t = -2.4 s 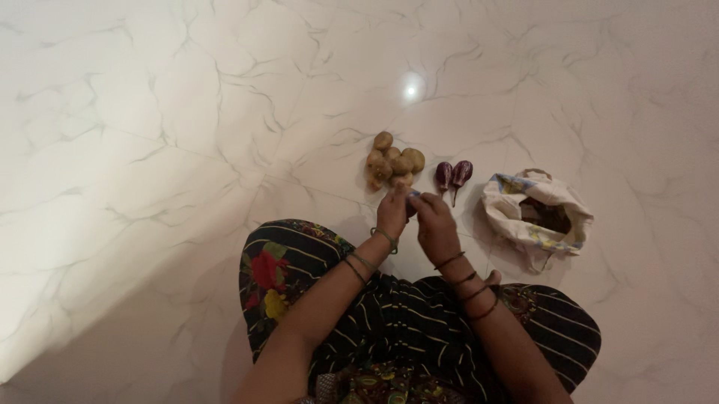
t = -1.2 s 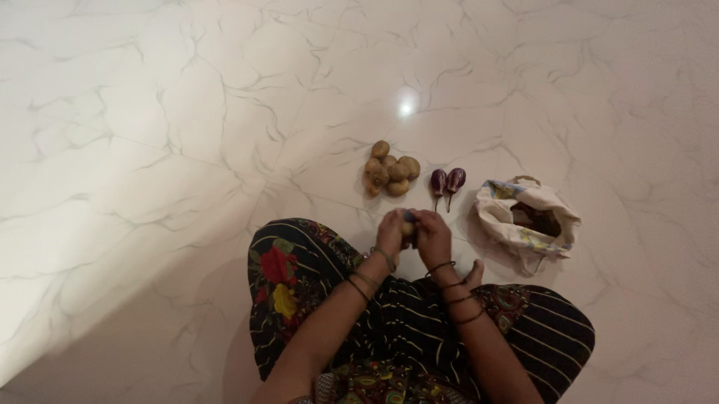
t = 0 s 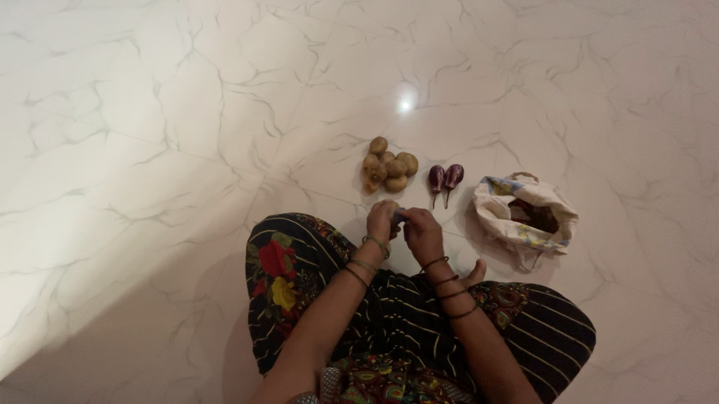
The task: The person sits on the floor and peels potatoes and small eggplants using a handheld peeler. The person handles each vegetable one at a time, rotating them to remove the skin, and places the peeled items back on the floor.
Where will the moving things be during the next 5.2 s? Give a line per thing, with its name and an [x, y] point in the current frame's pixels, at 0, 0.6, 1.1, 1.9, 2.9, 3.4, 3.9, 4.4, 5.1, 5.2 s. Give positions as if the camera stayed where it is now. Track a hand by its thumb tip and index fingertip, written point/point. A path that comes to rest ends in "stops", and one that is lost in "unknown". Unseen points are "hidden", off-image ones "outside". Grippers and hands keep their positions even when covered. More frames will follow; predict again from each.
small blue cloth: [399, 215] [409, 216] [414, 214] [401, 210] [407, 210] [412, 210] [410, 211] [404, 209] [402, 214] [404, 216]
left hand: [392, 204]/[393, 202] [394, 202]/[402, 209] [392, 195]/[402, 224] [386, 192]/[406, 211] [386, 190]/[397, 217] [401, 193]/[404, 219] [399, 194]/[404, 216] [393, 192]/[401, 216] [386, 189]/[397, 215] [393, 194]/[404, 216]
right hand: [409, 224]/[402, 212] [416, 216]/[411, 206] [421, 215]/[417, 206] [408, 221]/[404, 211] [415, 217]/[412, 206] [418, 217]/[414, 203] [417, 217]/[413, 206] [414, 219]/[405, 211] stops

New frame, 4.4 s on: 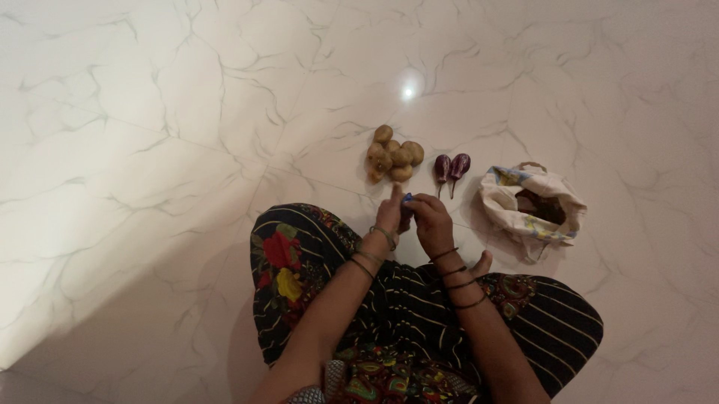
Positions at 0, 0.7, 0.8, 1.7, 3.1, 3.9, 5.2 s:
small blue cloth: [408, 200] [405, 205] [408, 207] [406, 209] [406, 207] [422, 202] [401, 205]
left hand: [396, 182]/[404, 207] [389, 179]/[400, 205] [396, 184]/[407, 207] [391, 191]/[397, 191] [386, 183]/[405, 202] [398, 185]/[413, 204] [384, 182]/[406, 193]
right hand: [418, 210]/[409, 202] [412, 215]/[407, 201] [416, 212]/[412, 198] [414, 213]/[411, 203] [414, 215]/[409, 202] [427, 205]/[425, 195] [413, 216]/[404, 206]

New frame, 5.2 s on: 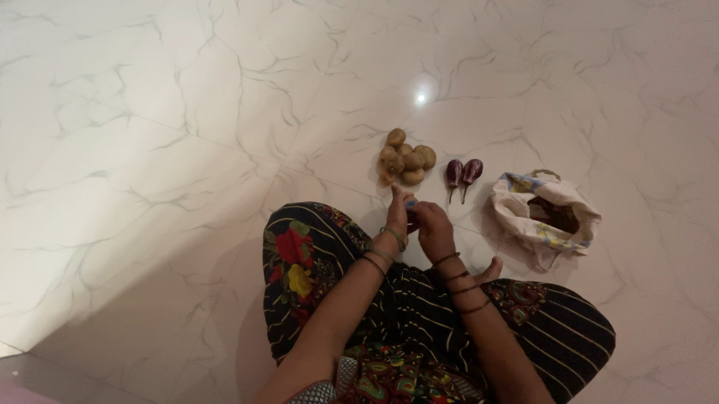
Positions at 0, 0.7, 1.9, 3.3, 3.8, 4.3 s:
brown potato: [410, 212] [415, 212] [419, 214] [416, 219] stops
small blue cloth: [410, 206] [418, 208] [430, 207] [427, 210] stops
left hand: [393, 184]/[415, 196] [397, 190]/[422, 203] [401, 188]/[427, 198] [398, 188]/[427, 200] [399, 193]/[424, 207] [402, 190]/[431, 207]
right hand: [421, 218]/[413, 208] [428, 213]/[424, 202] [437, 213]/[433, 201] [436, 213]/[432, 203] [435, 218]/[429, 207] [436, 219]/[430, 205]

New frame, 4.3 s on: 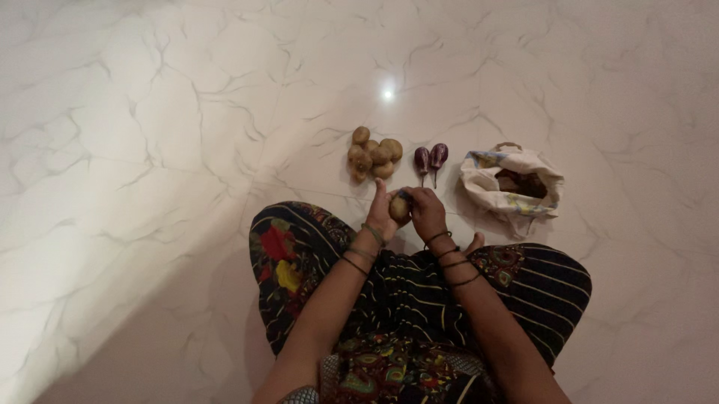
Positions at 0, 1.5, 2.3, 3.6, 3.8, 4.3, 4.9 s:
brown potato: [399, 208] [398, 200] [390, 199] [386, 191] [389, 193] [384, 190] [394, 193]
small blue cloth: [407, 196] [402, 187] [391, 190] [390, 189] [393, 190] [390, 188] [402, 184]
left hand: [376, 179]/[407, 189] [372, 173]/[404, 180] [364, 175]/[394, 180] [359, 165]/[388, 172] [360, 171]/[391, 175] [354, 171]/[387, 169] [363, 173]/[396, 175]
right hand: [413, 200]/[405, 187] [413, 195]/[404, 180] [402, 200]/[392, 191] [399, 200]/[392, 191] [401, 196]/[394, 189] [400, 198]/[393, 189] [408, 191]/[403, 180]

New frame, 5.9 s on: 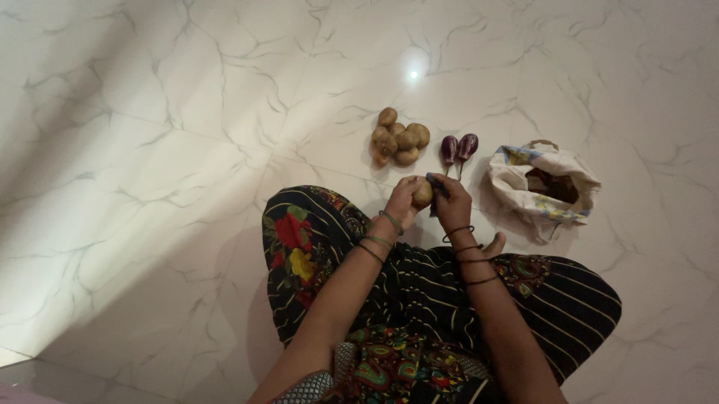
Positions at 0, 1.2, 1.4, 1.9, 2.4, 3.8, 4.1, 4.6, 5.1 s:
brown potato: [421, 194] [414, 191] [405, 188] [398, 185] [407, 185] [403, 184] [417, 195] [407, 193] [416, 196]
small blue cloth: [433, 183] [425, 185] [408, 185] [403, 187] [410, 183] [412, 184] [424, 181] [409, 187] [416, 186]
left hand: [416, 181]/[422, 177] [392, 167]/[419, 189] [382, 166]/[409, 180] [376, 165]/[400, 178] [393, 164]/[410, 179] [383, 164]/[401, 187] [400, 166]/[412, 197] [396, 170]/[409, 187] [410, 169]/[414, 192]
right hand: [437, 188]/[434, 175] [429, 193]/[426, 178] [416, 201]/[408, 187] [414, 199]/[408, 190] [420, 195]/[416, 186] [420, 197]/[414, 182] [429, 187]/[424, 176] [419, 198]/[411, 190] [424, 196]/[418, 190]

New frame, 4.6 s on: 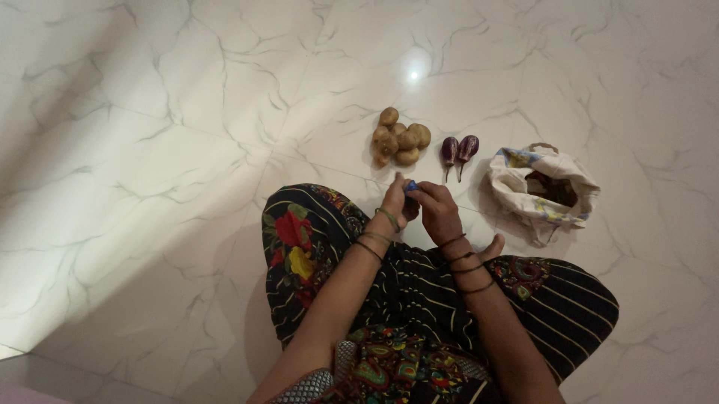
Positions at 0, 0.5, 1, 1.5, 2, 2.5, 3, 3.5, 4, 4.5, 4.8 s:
brown potato: [409, 194] [417, 198] [418, 193] [418, 194] [424, 194] [418, 198] [401, 189] [419, 173] [394, 120] [397, 128] [397, 128]
small blue cloth: [411, 189] [418, 187] [420, 182] [421, 186] [436, 209] [422, 193] [418, 215] [433, 173] [403, 108] [432, 105] [537, 149]
left hand: [398, 171]/[410, 188] [412, 170]/[416, 193] [411, 168]/[419, 186] [411, 167]/[420, 199] [418, 175]/[422, 189] [421, 183]/[414, 195] [384, 167]/[393, 175] [396, 171]/[400, 176] [409, 173]/[408, 177] [418, 183]/[410, 181] [420, 187]/[418, 188]
right hand: [422, 200]/[413, 191] [426, 198]/[420, 192] [431, 193]/[422, 183] [432, 194]/[423, 182] [439, 195]/[431, 185] [428, 199]/[422, 184] [414, 200]/[412, 192] [420, 178]/[426, 161] [394, 121]/[398, 100] [427, 116]/[427, 103] [529, 160]/[527, 154]

